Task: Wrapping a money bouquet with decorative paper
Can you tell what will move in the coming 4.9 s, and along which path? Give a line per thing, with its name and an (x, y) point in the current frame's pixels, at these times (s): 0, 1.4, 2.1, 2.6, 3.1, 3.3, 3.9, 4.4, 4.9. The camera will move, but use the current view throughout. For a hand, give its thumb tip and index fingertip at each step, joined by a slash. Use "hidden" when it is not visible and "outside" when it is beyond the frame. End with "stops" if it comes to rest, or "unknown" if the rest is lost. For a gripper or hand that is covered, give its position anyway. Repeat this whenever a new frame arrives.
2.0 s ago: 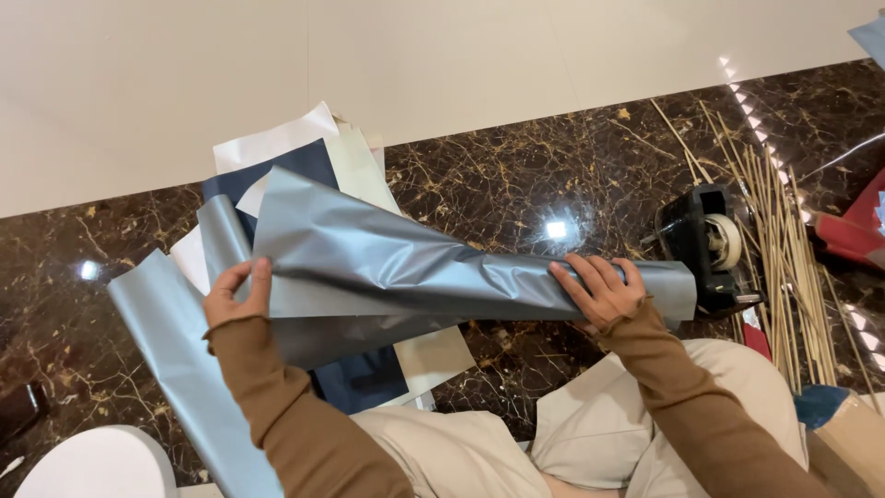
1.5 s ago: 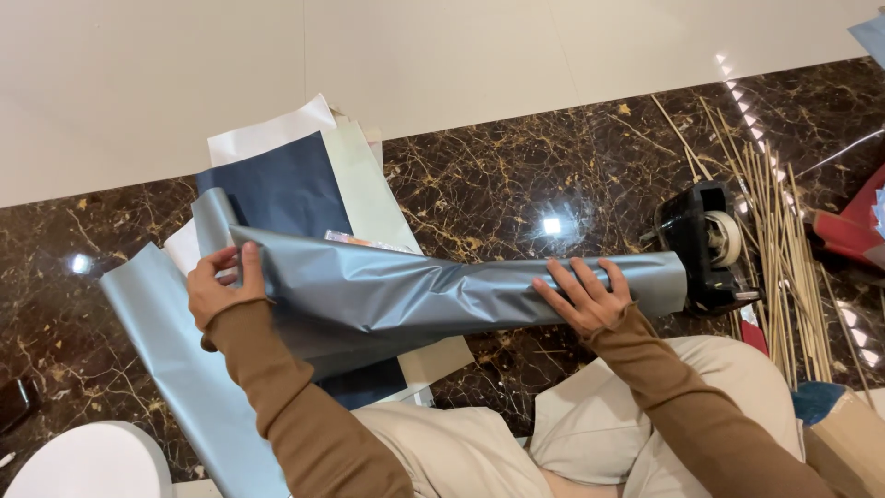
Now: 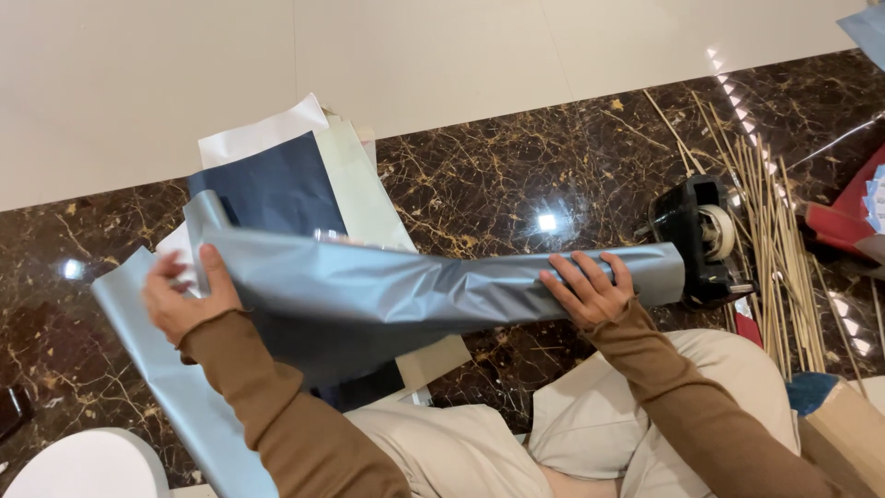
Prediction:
money bouquet wrapped in metallic blue paper: (429, 290) (413, 204) (412, 234) (412, 240) (414, 253) (414, 255) (412, 260) (421, 275) (421, 280)
left hand: (209, 248)/(190, 261) (291, 258)/(228, 265) (253, 250)/(248, 262) (245, 255)/(246, 273) (231, 260)/(214, 265) (226, 268)/(225, 278) (224, 271)/(211, 281) (236, 273)/(231, 290) (235, 276)/(234, 288)
right hand: (565, 287)/(543, 270) (527, 323)/(534, 235) (532, 328)/(523, 245) (542, 333)/(528, 247) (547, 329)/(531, 250) (550, 327)/(532, 250) (552, 327)/(535, 256) (556, 327)/(531, 263) (560, 327)/(534, 264)

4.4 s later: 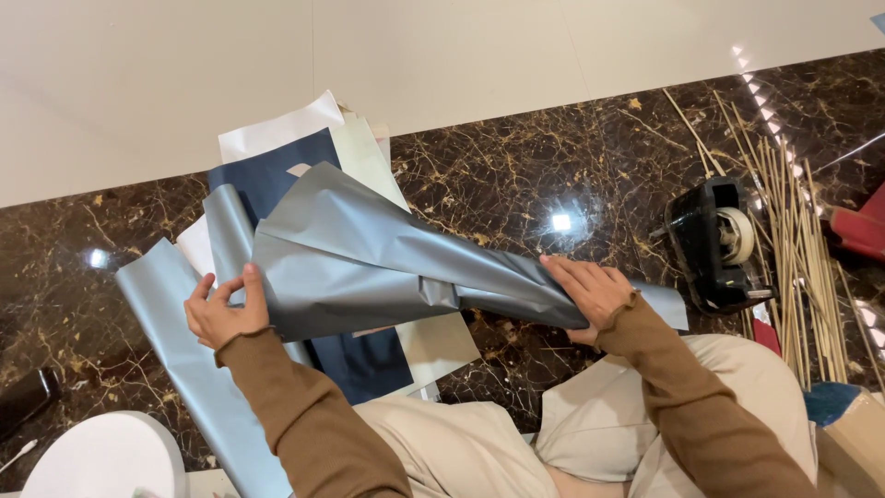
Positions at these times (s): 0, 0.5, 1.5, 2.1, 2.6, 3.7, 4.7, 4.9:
money bouquet wrapped in metallic blue paper: (431, 274) (431, 279) (432, 287) (433, 287) (431, 289) (418, 240) (417, 225) (418, 225)
left hand: (250, 267)/(245, 283) (249, 270)/(248, 282) (254, 268)/(224, 270) (267, 294)/(235, 269) (260, 290)/(225, 280) (455, 321)/(456, 315) (507, 286)/(468, 276) (506, 284)/(469, 273)
right hand: (565, 329)/(542, 265) (570, 329)/(544, 266) (563, 330)/(535, 273) (564, 330)/(537, 273) (562, 330)/(533, 275) (539, 332)/(535, 257) (510, 346)/(513, 271) (504, 346)/(508, 281)

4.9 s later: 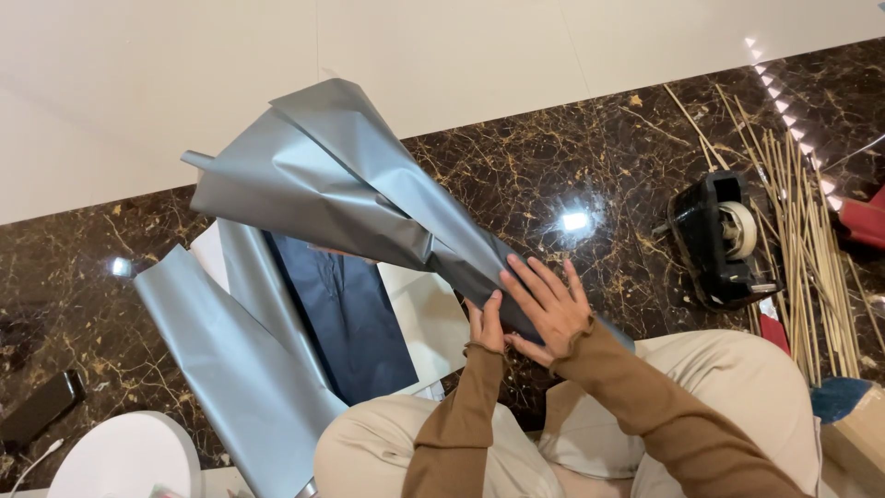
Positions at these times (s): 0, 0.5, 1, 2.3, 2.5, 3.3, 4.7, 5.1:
money bouquet wrapped in metallic blue paper: (418, 221) (422, 224) (427, 227) (426, 224) (438, 233) (444, 238) (484, 201) (492, 192)
left hand: (504, 277)/(470, 268) (511, 284)/(479, 269) (513, 286)/(481, 271) (487, 267)/(469, 262) (464, 266)/(472, 268) (447, 268)/(471, 263) (508, 294)/(493, 260) (506, 299)/(497, 266)
right hand: (503, 336)/(504, 272) (513, 316)/(498, 281) (511, 293)/(508, 288) (544, 293)/(533, 283) (586, 300)/(564, 287) (598, 375)/(579, 366) (528, 321)/(546, 250) (520, 330)/(535, 263)

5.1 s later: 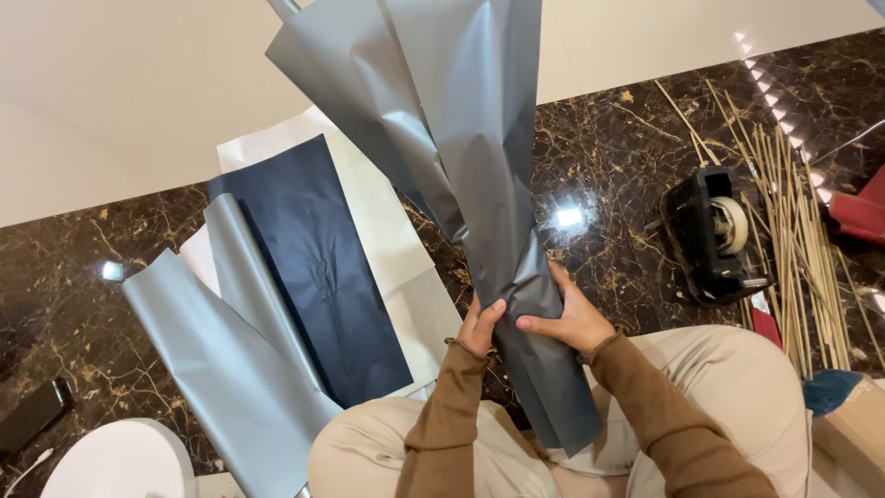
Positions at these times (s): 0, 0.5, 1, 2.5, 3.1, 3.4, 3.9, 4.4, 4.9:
money bouquet wrapped in metallic blue paper: (484, 194) (471, 198) (438, 246) (454, 276) (423, 201) (456, 203) (465, 208) (471, 215) (483, 223)
left hand: (500, 301)/(490, 268) (466, 298)/(456, 263) (268, 218)/(224, 203) (275, 253)/(242, 252) (368, 288)/(352, 272) (498, 294)/(445, 260) (482, 282)/(450, 258) (482, 279)/(458, 259) (479, 281)/(468, 261)
right hand: (514, 333)/(528, 264) (505, 334)/(525, 259) (550, 308)/(542, 227) (563, 318)/(542, 244) (518, 315)/(523, 214) (491, 336)/(500, 256) (483, 333)/(497, 263) (614, 256)/(612, 231) (749, 267)/(749, 277)

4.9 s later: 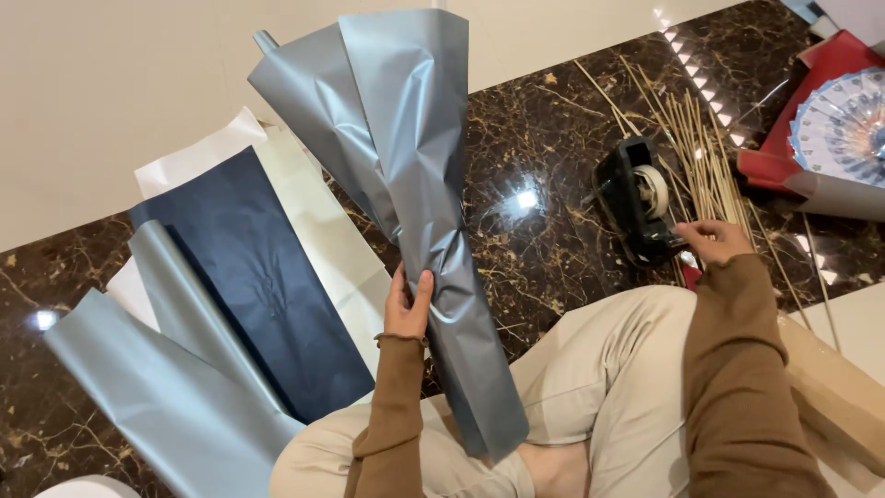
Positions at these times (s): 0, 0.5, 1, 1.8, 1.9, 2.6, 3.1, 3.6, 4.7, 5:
money bouquet wrapped in metallic blue paper: (422, 214) (434, 214) (439, 218) (449, 221) (450, 219) (466, 225) (461, 224) stops
piece of clear tape: (673, 225) (680, 222) (677, 239) (678, 241) (678, 240) (488, 259) (452, 246) (448, 247) (442, 246) hidden
left hand: (425, 272)/(414, 254) (435, 275)/(424, 255) (438, 277)/(429, 256) (443, 280)/(431, 257) (444, 282)/(431, 256) (469, 283)/(438, 261) stops
right hand: (676, 225)/(677, 234) (686, 226)/(686, 227) (684, 245)/(681, 251) (681, 249)/(684, 256) (681, 249)/(684, 254) (498, 263)/(494, 260) (457, 252)/(463, 248) (449, 254)/(459, 250) (443, 251)/(454, 249) (445, 250)/(438, 238)

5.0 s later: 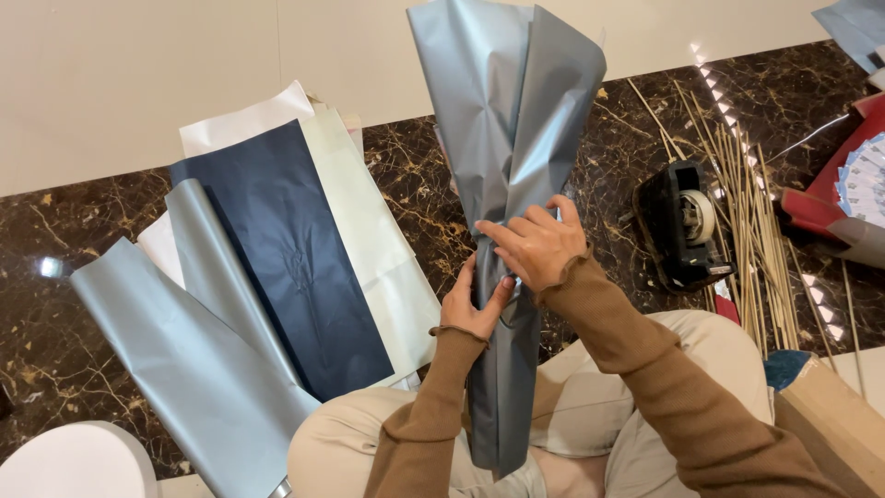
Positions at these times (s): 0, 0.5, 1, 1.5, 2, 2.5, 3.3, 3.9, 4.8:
money bouquet wrapped in metallic blue paper: (509, 214) (512, 213) (502, 218) (500, 217) (505, 214) (495, 212) (491, 214) (484, 219) (482, 215)
left hand: (512, 282)/(476, 253) (512, 281)/(478, 252) (505, 274)/(473, 247) (504, 274)/(473, 248) (506, 276)/(478, 248) (504, 268)/(468, 248) (512, 278)/(463, 239) (495, 281)/(459, 243) (492, 279)/(457, 240)
right hand: (494, 241)/(489, 229) (499, 244)/(496, 218) (504, 272)/(499, 238) (496, 286)/(496, 238) (493, 285)/(489, 238) (522, 276)/(521, 238) (508, 301)/(524, 245) (703, 253)/(699, 239) (709, 252)/(708, 255)

